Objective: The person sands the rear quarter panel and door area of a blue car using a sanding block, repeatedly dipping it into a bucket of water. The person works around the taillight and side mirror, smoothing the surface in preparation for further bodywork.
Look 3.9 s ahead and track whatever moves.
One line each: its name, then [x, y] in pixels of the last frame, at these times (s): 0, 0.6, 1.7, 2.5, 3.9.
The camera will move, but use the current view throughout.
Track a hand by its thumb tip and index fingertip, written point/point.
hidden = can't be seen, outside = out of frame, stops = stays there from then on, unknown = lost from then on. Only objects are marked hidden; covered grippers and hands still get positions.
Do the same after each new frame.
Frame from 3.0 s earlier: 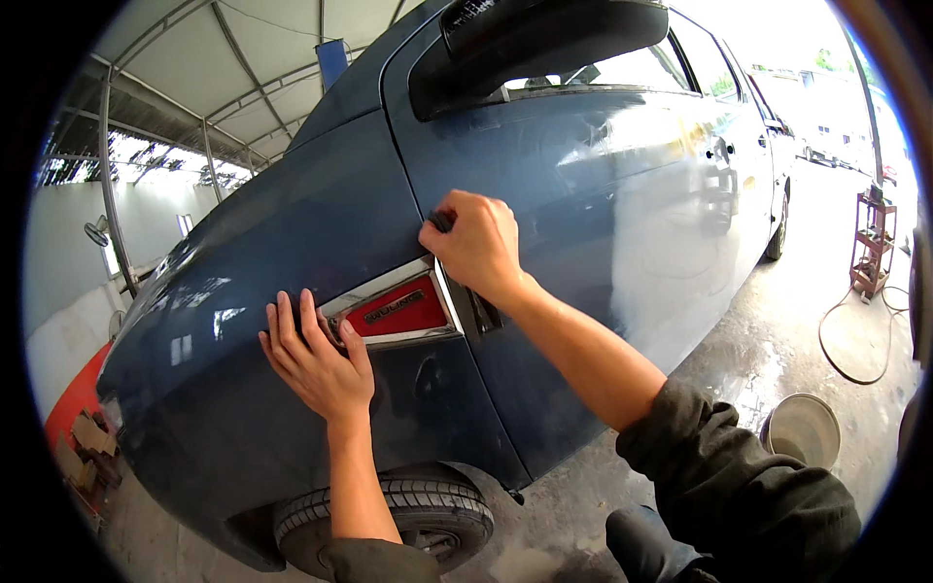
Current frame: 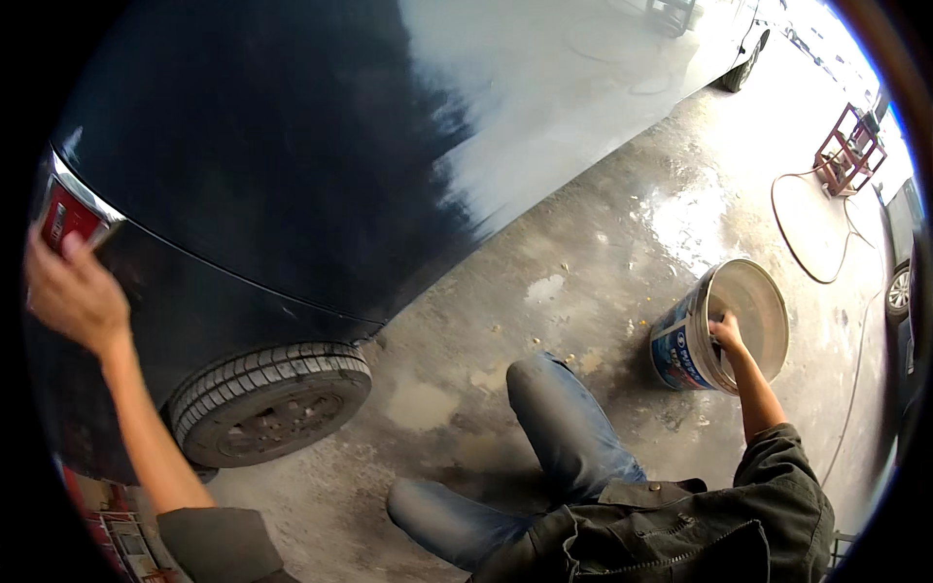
dark sandpaper sheet: hidden hidden [660, 368] [669, 350] [651, 177]
right hand: [702, 322]/[704, 315] [662, 349]/[649, 364] [631, 407]/[626, 396] [658, 361]/[654, 361] [673, 168]/[637, 156]

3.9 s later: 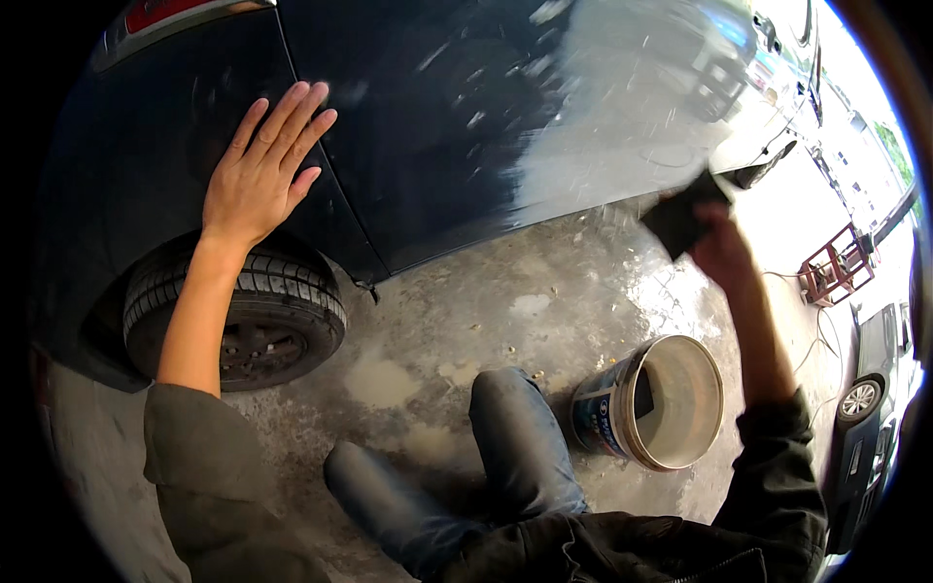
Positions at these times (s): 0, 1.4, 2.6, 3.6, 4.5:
dark sandpaper sheet: [682, 214] [682, 78] [607, 428] outside outside
left hand: [318, 165]/[337, 103] outside unknown
right hand: [702, 211]/[675, 195] [711, 57]/[691, 59] [595, 418]/[590, 414] outside outside

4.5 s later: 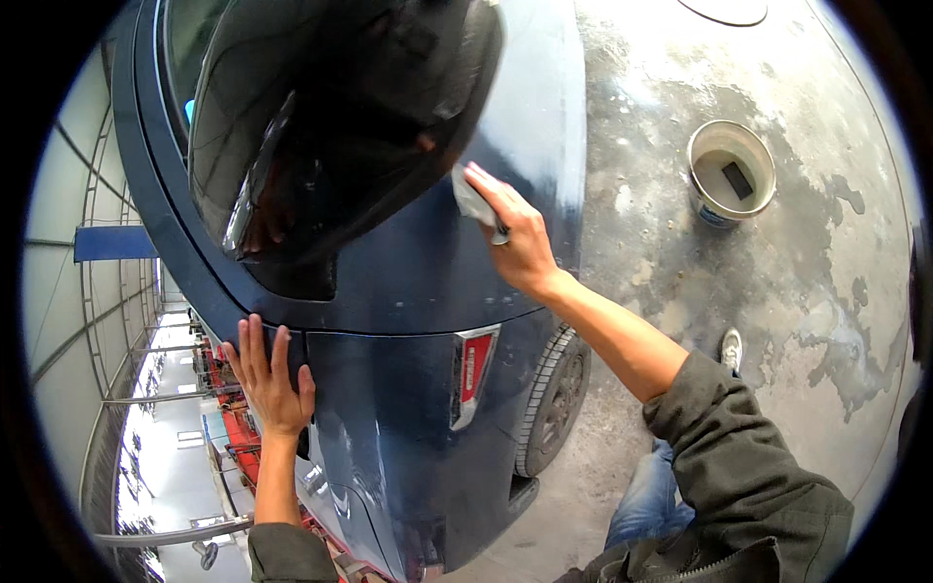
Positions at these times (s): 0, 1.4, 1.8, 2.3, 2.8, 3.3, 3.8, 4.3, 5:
dark sandpaper sheet: [475, 201] [531, 241] [504, 291] [512, 319] [492, 292] [405, 213] [406, 273] [394, 293] [363, 305]
left hand: [301, 364]/[283, 323] [354, 357]/[354, 333] [511, 305]/[494, 287] [501, 317]/[506, 313] [385, 351]/[375, 338] [258, 350]/[230, 327] [272, 345]/[243, 323] stops
right hand: [486, 218]/[473, 177] [523, 240]/[534, 224] [498, 276]/[506, 273] [493, 285]/[493, 282] [432, 262]/[444, 261] [362, 170]/[389, 152] [359, 222]/[378, 220] [369, 296]/[385, 279] [343, 322]/[358, 296]

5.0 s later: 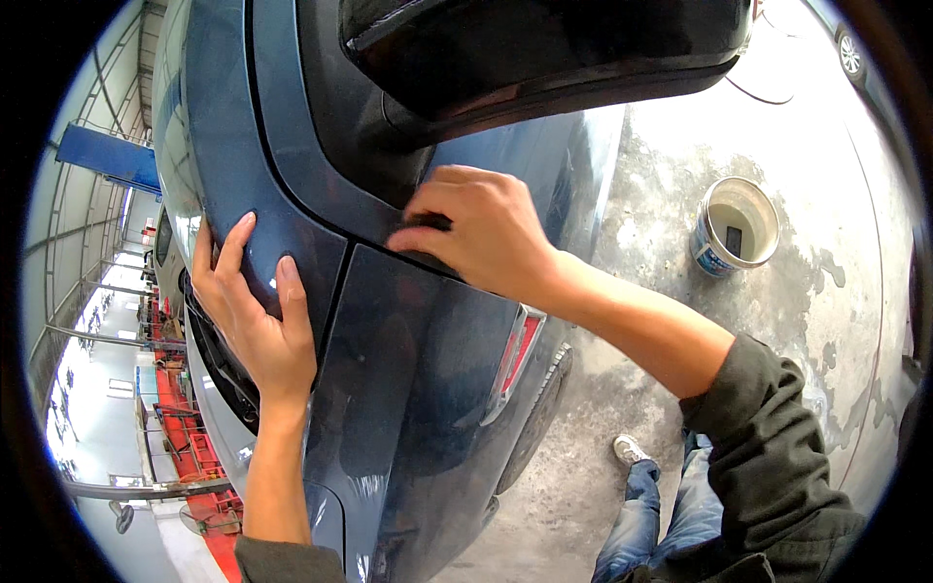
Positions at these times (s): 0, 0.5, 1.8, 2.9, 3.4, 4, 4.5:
dark sandpaper sheet: [429, 233] [445, 244] [463, 244] [458, 217] [455, 228] [422, 240] [424, 246]
left hand: [281, 261]/[245, 217] [280, 260]/[242, 215] [271, 272]/[231, 224] [271, 280]/[225, 235] [271, 278]/[225, 232] [271, 277]/[227, 229] [276, 272]/[235, 222]
right hand: [397, 248]/[421, 222] [404, 251]/[430, 224] [470, 272]/[446, 241] [473, 231]/[429, 209] [461, 239]/[431, 214] [429, 260]/[396, 226] [432, 267]/[395, 233]

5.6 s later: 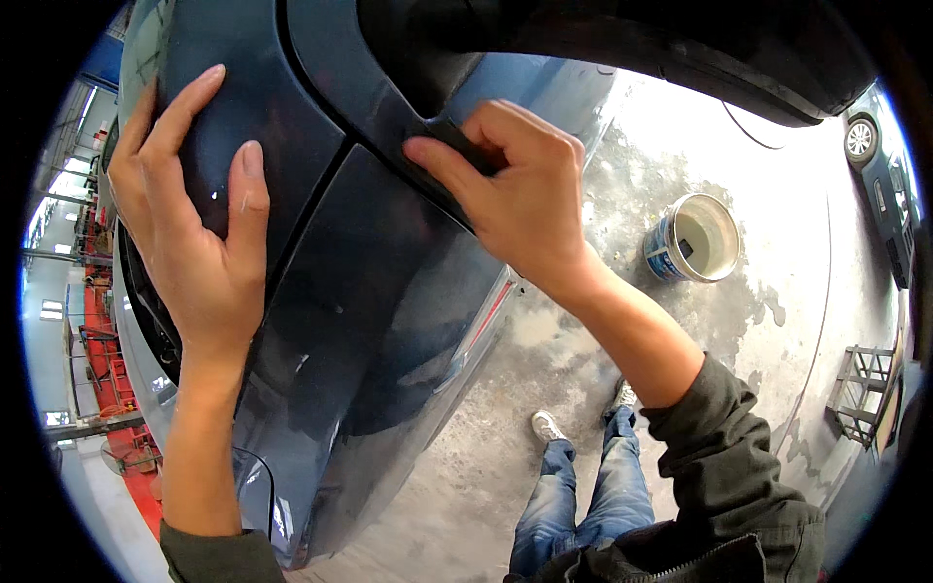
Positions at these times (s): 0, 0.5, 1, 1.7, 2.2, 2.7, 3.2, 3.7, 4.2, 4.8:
dark sandpaper sheet: [458, 154] [448, 146] [451, 171] [489, 162] [456, 149] [467, 181] [465, 149] [488, 221] [590, 249] [769, 344]
left hand: [252, 160]/[225, 82] [258, 159]/[225, 79] [238, 163]/[212, 86] [242, 168]/[212, 94] [245, 162]/[214, 87] [249, 161]/[217, 88] [244, 166]/[212, 91] [195, 176]/[167, 128] [224, 180]/[192, 101] [249, 194]/[215, 132]
right hand: [418, 167]/[470, 161] [398, 158]/[455, 155] [399, 170]/[450, 165] [450, 168]/[500, 165] [421, 152]/[460, 160] [438, 190]/[478, 186] [424, 169]/[468, 155] [458, 236]/[502, 226] [573, 251]/[597, 247] [777, 322]/[771, 321]

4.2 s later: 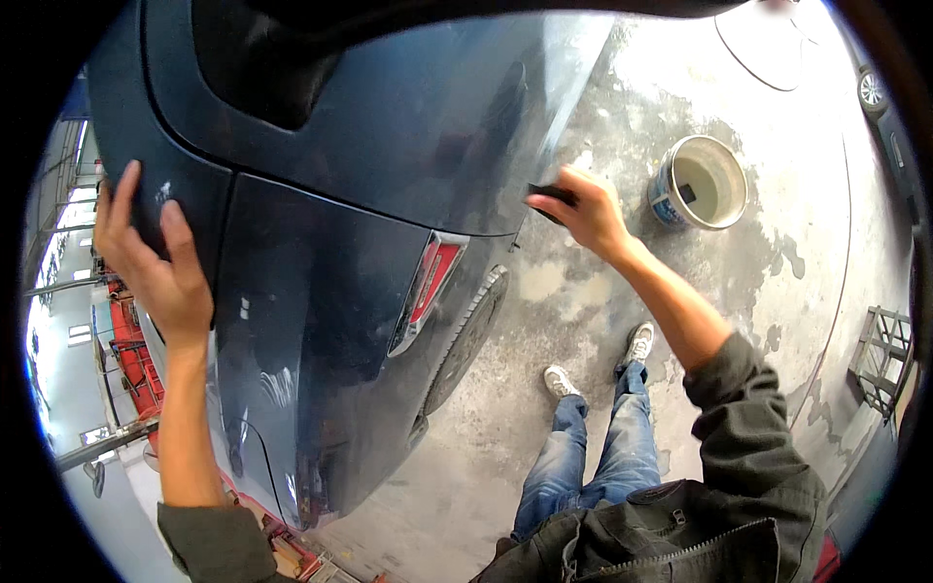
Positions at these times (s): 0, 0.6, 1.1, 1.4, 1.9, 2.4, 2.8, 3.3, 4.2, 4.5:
dark sandpaper sheet: [551, 198] [777, 301] [791, 176] [746, 65] [699, 2] outside [640, 5] outside [500, 54] [488, 64]
left hand: [171, 211]/[136, 165] [200, 209]/[165, 172] [249, 255]/[198, 261] [692, 124]/[651, 103] [707, 24]/[675, 12] [674, 26]/[658, 26] [659, 39]/[639, 43] [692, 208]/[658, 223] [721, 242]/[694, 257] [712, 227]/[686, 236]
right hand: [531, 202]/[561, 196] [785, 277]/[779, 275] [789, 149]/[784, 153] [734, 38]/[710, 34] [716, 10]/[698, 16] outside [667, 8]/[652, 14] outside [495, 49]/[407, 39] [489, 47]/[410, 48]

